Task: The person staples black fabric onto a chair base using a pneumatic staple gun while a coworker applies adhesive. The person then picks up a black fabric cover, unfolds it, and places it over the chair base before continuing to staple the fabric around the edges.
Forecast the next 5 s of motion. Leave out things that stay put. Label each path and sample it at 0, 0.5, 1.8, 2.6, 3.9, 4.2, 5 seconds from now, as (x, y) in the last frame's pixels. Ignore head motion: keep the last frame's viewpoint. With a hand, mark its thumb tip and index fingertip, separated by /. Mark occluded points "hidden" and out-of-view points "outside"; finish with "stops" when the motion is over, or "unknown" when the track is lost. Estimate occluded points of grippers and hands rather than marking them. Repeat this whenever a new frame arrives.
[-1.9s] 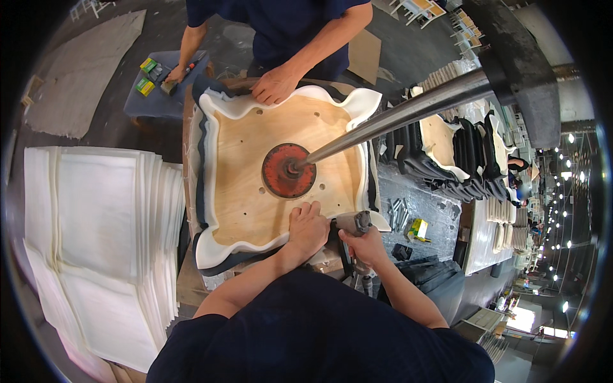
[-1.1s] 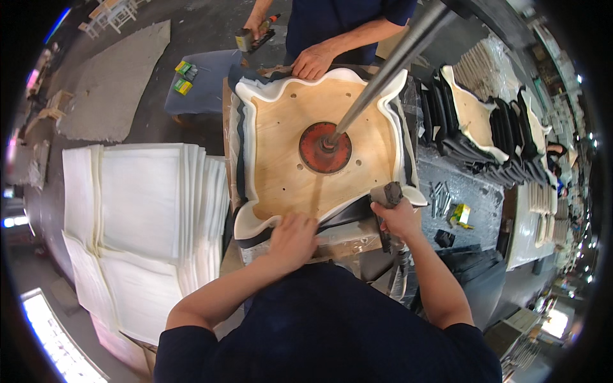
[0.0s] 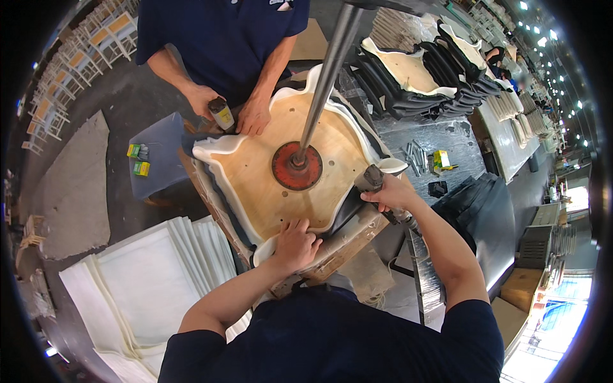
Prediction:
grey pneumatic staple gun: (373, 183) (361, 219) (384, 216) (373, 191) (373, 194) (367, 198) (364, 201)
left hand: (319, 243)/(310, 242) (312, 231)/(303, 235) (348, 205)/(343, 197) (350, 200)/(346, 199) (346, 203)/(340, 202) (346, 204)/(340, 203) (340, 205)/(336, 206)
right hand: (361, 196)/(369, 190) (351, 229)/(355, 224) (370, 219)/(372, 217) (362, 202)/(373, 206) (359, 204)/(367, 206) (355, 209)/(364, 210) (352, 213)/(364, 213)

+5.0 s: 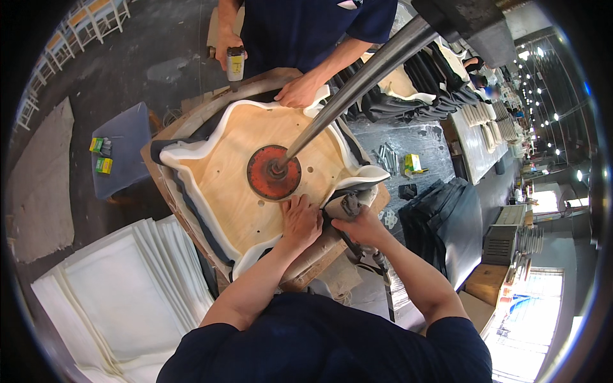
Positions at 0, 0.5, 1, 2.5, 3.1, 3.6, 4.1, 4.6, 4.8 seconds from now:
grey pneumatic staple gun: (345, 211) (354, 215) (344, 215) (340, 224) (335, 224) (345, 232) (337, 232) stops
left hand: (319, 213)/(315, 214) (320, 213)/(314, 213) (320, 213)/(315, 215) (316, 217)/(316, 213) (314, 214)/(316, 214) (309, 224)/(303, 213) (310, 221)/(310, 217) stops
right hand: (333, 222)/(344, 222) (340, 225)/(344, 221) (332, 225)/(342, 221) (328, 236)/(335, 234) (325, 237)/(331, 233) (333, 243)/(335, 234) (325, 244)/(329, 238) (320, 238)/(329, 239) (322, 240)/(327, 238)

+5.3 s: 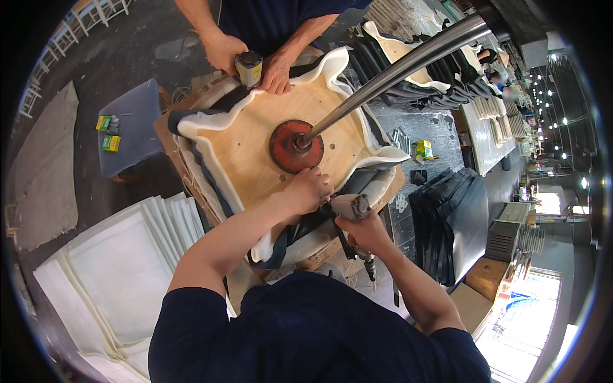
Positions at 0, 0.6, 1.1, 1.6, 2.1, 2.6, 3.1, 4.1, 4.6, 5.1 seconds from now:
grey pneumatic staple gun: (351, 211) (343, 215) (350, 221) (338, 212) (350, 257) (360, 266) (370, 235) (358, 217) stops
left hand: (327, 197)/(325, 195) (316, 202)/(316, 200) (307, 201)/(305, 198) (297, 232)/(297, 214) (309, 246)/(311, 231) (350, 218)/(349, 188) (314, 248)/(311, 218) (312, 245)/(309, 225) stops
right hand: (337, 221)/(341, 218) (331, 225)/(335, 224) (335, 227)/(336, 223) (321, 223)/(332, 223) (334, 264)/(345, 243) (347, 271)/(358, 253) (357, 244)/(366, 225) (346, 227)/(350, 218) (345, 228)/(348, 211) (346, 224)/(350, 212)

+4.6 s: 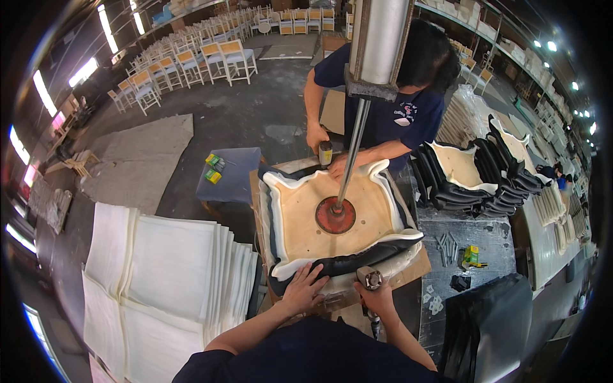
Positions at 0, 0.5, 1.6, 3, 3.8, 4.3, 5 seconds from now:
grey pneumatic staple gun: (370, 280) (372, 279) (373, 279) (374, 279) (374, 278) (378, 276) (397, 301)
left hand: (324, 297)/(329, 276) (326, 296)/(330, 276) (312, 268)/(322, 246) (315, 287)/(315, 284) (314, 283)/(315, 281) (318, 285)/(320, 283) (330, 302)/(335, 293)
right hand: (355, 285)/(365, 275) (357, 283)/(366, 277) (358, 282)/(366, 274) (359, 282)/(368, 273) (360, 281)/(369, 277) (364, 279)/(371, 275) (392, 300)/(393, 298)

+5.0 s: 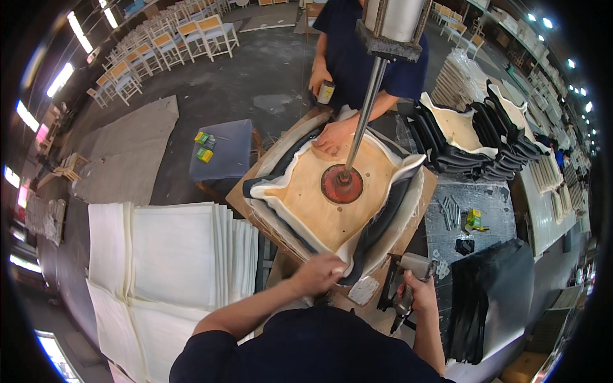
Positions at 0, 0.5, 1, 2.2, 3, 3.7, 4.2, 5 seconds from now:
grey pneumatic staple gun: (410, 271) (381, 305) (385, 297) (380, 254) (383, 247) (386, 241) (356, 250) (350, 244)
left hand: (342, 277)/(346, 266) (316, 262)/(320, 246) (348, 261)/(349, 252) (362, 246)/(360, 243) (362, 247)/(362, 244) (326, 250)/(321, 247) (330, 243)/(325, 243) (332, 242)/(327, 242)
right hand: (405, 270)/(405, 268) (390, 303)/(372, 298) (381, 296)/(376, 294) (368, 253)/(370, 259) (369, 248)/(375, 262) (371, 242)/(379, 251) (341, 253)/(344, 255) (334, 245)/(339, 251)

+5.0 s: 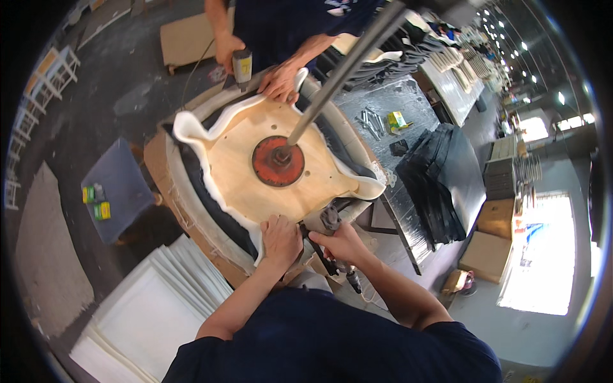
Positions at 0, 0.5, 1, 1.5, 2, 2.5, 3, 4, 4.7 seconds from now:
grey pneumatic staple gun: (324, 224) (358, 216) (351, 205) (354, 207) (352, 203) (350, 207) (353, 207) (350, 212) (344, 211)
left hand: (299, 228)/(294, 231) (327, 211)/(322, 201) (323, 196)/(319, 191) (328, 210)/(325, 205) (328, 208)/(326, 204) (328, 208)/(325, 204) (322, 212)/(321, 205) (319, 209)/(315, 205) (314, 216)/(312, 211)
right hand: (311, 235)/(316, 235) (347, 221)/(350, 222) (341, 213)/(349, 217) (344, 216)/(354, 221) (340, 213)/(350, 213) (339, 219)/(346, 217) (341, 218)/(345, 218) (338, 222)/(343, 224) (330, 220)/(338, 221)

